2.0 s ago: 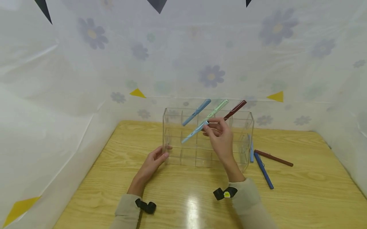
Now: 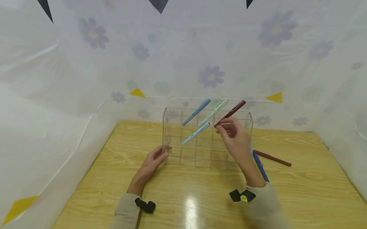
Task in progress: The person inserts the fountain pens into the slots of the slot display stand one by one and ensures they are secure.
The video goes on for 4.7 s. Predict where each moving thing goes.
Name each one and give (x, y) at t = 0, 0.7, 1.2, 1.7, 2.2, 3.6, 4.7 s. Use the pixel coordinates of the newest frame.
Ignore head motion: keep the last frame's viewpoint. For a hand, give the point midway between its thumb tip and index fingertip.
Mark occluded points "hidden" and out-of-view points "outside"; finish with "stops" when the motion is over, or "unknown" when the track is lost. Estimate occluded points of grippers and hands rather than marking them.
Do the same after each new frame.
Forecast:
reddish-brown fountain pen: (273, 158) (273, 158) (273, 158) (273, 158) (273, 158) (273, 149) (272, 136)
right hand: (221, 125) (252, 129) (265, 133) (269, 139) (267, 147) (269, 146) (270, 134)

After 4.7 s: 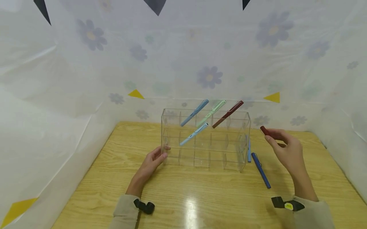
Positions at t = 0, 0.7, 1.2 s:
reddish-brown fountain pen: (269, 136) (261, 134) (247, 128)
right hand: (268, 134) (264, 121) (255, 115)

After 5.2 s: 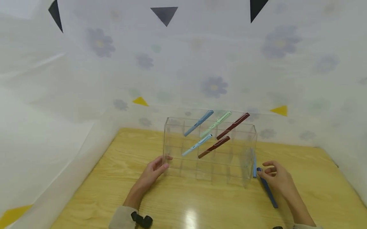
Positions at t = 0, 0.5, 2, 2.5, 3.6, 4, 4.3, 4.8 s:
navy blue fountain pen: (267, 188) (268, 188) (271, 161) (261, 144) (230, 145) stops
right hand: (262, 168) (263, 173) (279, 147) (276, 133) (243, 135) (242, 138) (243, 138) (246, 140)

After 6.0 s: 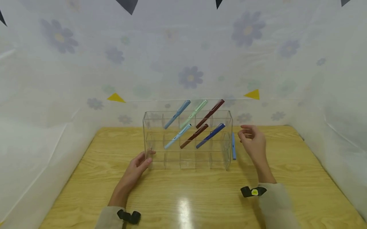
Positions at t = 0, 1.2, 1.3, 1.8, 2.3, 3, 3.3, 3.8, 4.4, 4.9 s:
cornflower blue fountain pen: (234, 146) (235, 148) (235, 148) (243, 139) (248, 132) (245, 129) (239, 129) (228, 130) (209, 131) (196, 137)
right hand: (242, 130) (236, 142) (237, 142) (245, 134) (252, 125) (252, 119) (248, 118) (236, 120) (220, 122) (209, 128)

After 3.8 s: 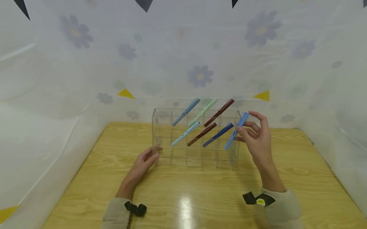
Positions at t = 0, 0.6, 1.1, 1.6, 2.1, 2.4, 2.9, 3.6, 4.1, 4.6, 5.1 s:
cornflower blue fountain pen: (237, 130) (218, 131) (204, 135) (193, 142) (185, 148) (183, 152) stops
right hand: (245, 120) (229, 121) (217, 127) (205, 135) (194, 143) (192, 145) (195, 145) (197, 147) (204, 143) (232, 128) (249, 125)

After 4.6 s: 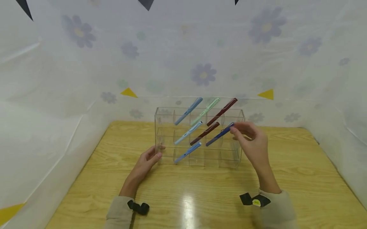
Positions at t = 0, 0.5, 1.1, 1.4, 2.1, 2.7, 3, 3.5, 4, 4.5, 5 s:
gray-green fountain pen: hidden (237, 145) (237, 145) (237, 145) (246, 149) (260, 138) (266, 135) (265, 132) (255, 132) (237, 132) (222, 135)
right hand: (235, 128) (253, 125) (247, 137) (242, 138) (246, 140) (262, 126) (265, 123) (269, 119) (263, 118) (249, 122) (235, 127)

